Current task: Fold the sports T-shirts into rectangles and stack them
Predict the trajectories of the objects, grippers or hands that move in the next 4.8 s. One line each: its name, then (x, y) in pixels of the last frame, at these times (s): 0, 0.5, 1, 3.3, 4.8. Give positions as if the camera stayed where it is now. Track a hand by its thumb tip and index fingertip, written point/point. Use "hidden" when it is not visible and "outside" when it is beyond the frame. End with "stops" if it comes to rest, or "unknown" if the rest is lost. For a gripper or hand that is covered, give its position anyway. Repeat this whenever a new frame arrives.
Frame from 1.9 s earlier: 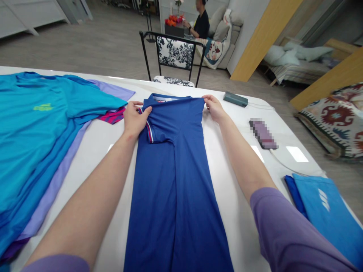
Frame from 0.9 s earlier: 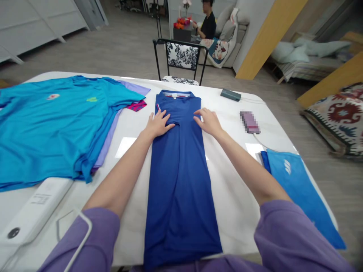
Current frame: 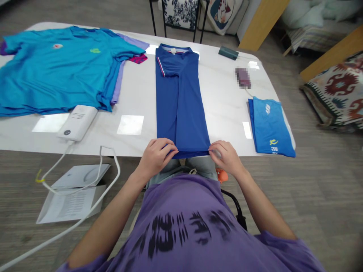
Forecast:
navy blue polo shirt: (181, 97) (180, 97) (182, 133) (331, 92) (276, 115)
left hand: (175, 151)/(178, 151) (162, 159)/(176, 151) (147, 204)/(173, 193) (350, 40)/(331, 23) (96, 94)/(89, 91)
right hand: (211, 152)/(208, 151) (208, 157)/(200, 151) (235, 196)/(226, 196) outside (190, 79)/(190, 80)

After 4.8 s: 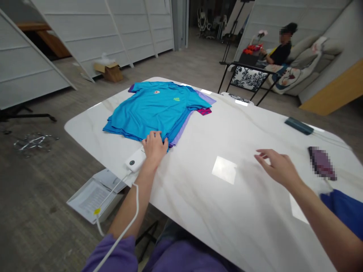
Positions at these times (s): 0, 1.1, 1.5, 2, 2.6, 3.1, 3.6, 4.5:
turquoise T-shirt with green logo: (154, 111) (151, 109) (187, 138) (241, 177) (237, 193) (231, 191) (235, 176) (235, 176)
left hand: (166, 139)/(162, 133) (162, 132)/(159, 134) (227, 187)/(221, 188) (257, 214)/(258, 197) (205, 189)/(207, 171) (207, 142)/(204, 132) (214, 130)/(209, 119) (216, 128)/(211, 119)
right hand: (257, 156)/(253, 154) (207, 98)/(206, 97) (244, 116)/(243, 116) (294, 159)/(303, 154) (295, 182)/(296, 175) (303, 179)/(303, 175) (274, 158)/(280, 148) (273, 156)/(281, 146)

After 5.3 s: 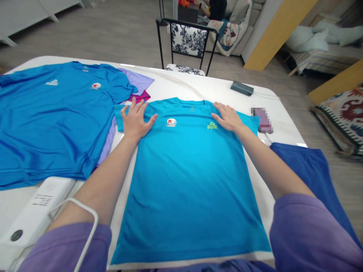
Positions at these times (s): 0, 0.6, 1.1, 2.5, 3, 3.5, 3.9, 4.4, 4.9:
turquoise T-shirt with green logo: (190, 170) (190, 170) (190, 170) (158, 194) (149, 240) (216, 179) (219, 182) (206, 184) (206, 184)
left hand: (155, 115)/(148, 103) (153, 114)/(149, 105) (143, 117)/(138, 108) (121, 254)/(117, 260) outside (222, 270)/(230, 252) (204, 236)/(204, 205) (199, 238)/(200, 206) (188, 230)/(192, 202)
right hand: (213, 115)/(213, 105) (180, 115)/(178, 104) (205, 168)/(204, 146) (111, 116)/(120, 110) (153, 78)/(159, 85) unknown

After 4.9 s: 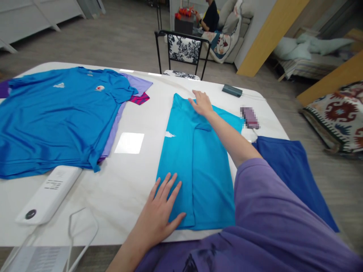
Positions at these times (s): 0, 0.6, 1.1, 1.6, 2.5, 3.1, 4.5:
turquoise T-shirt with green logo: (196, 157) (203, 162) (201, 163) (182, 158) (183, 157) (182, 160) (189, 173)
left hand: (184, 208)/(187, 184) (251, 235)/(241, 219) (229, 223)/(235, 220) (191, 228)/(198, 229) (194, 213)/(198, 190) (193, 211)/(199, 187) (168, 251)/(177, 229)
right hand: (189, 99)/(192, 92) (230, 119)/(238, 116) (236, 109)/(239, 107) (196, 86)/(198, 84) (198, 110)/(195, 106) (200, 103)/(200, 102) (210, 253)/(202, 225)

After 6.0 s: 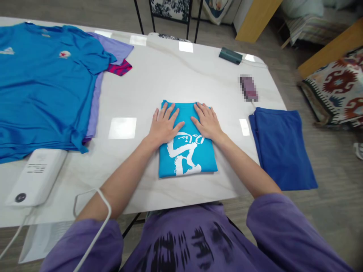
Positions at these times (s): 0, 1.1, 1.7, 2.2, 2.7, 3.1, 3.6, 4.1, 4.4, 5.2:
turquoise T-shirt with green logo: (187, 140) (330, 159) (284, 152) (282, 151) (291, 152) stops
blue T-shirt with white logo: (40, 87) (40, 87) (40, 87) (40, 87) (40, 87) (10, 99) (33, 103) (32, 96) (111, 119) (179, 140)
right hand: (193, 117)/(196, 105) outside (299, 128)/(296, 124) (288, 135)/(287, 125) unknown

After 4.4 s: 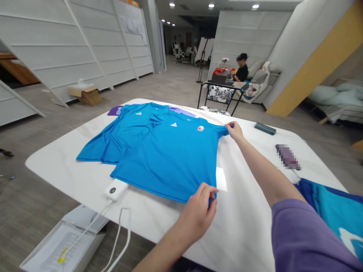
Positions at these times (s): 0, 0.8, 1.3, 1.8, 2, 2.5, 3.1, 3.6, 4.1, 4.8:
blue T-shirt with white logo: (173, 155) (220, 186) stops
left hand: (214, 202)/(220, 195) (188, 227)/(190, 203) (195, 171)/(193, 161) (200, 136)/(196, 130) (198, 134)/(193, 128) (194, 161)/(191, 148) (178, 219)/(175, 193) stops
right hand: (227, 126)/(228, 126) (255, 262)/(256, 225) (268, 181)/(264, 173) (250, 151)/(258, 146) (246, 151)/(252, 146) (242, 184)/(248, 167) (269, 256)/(271, 226) (268, 255)/(272, 226) (268, 256)/(274, 226) (271, 259)/(276, 227)

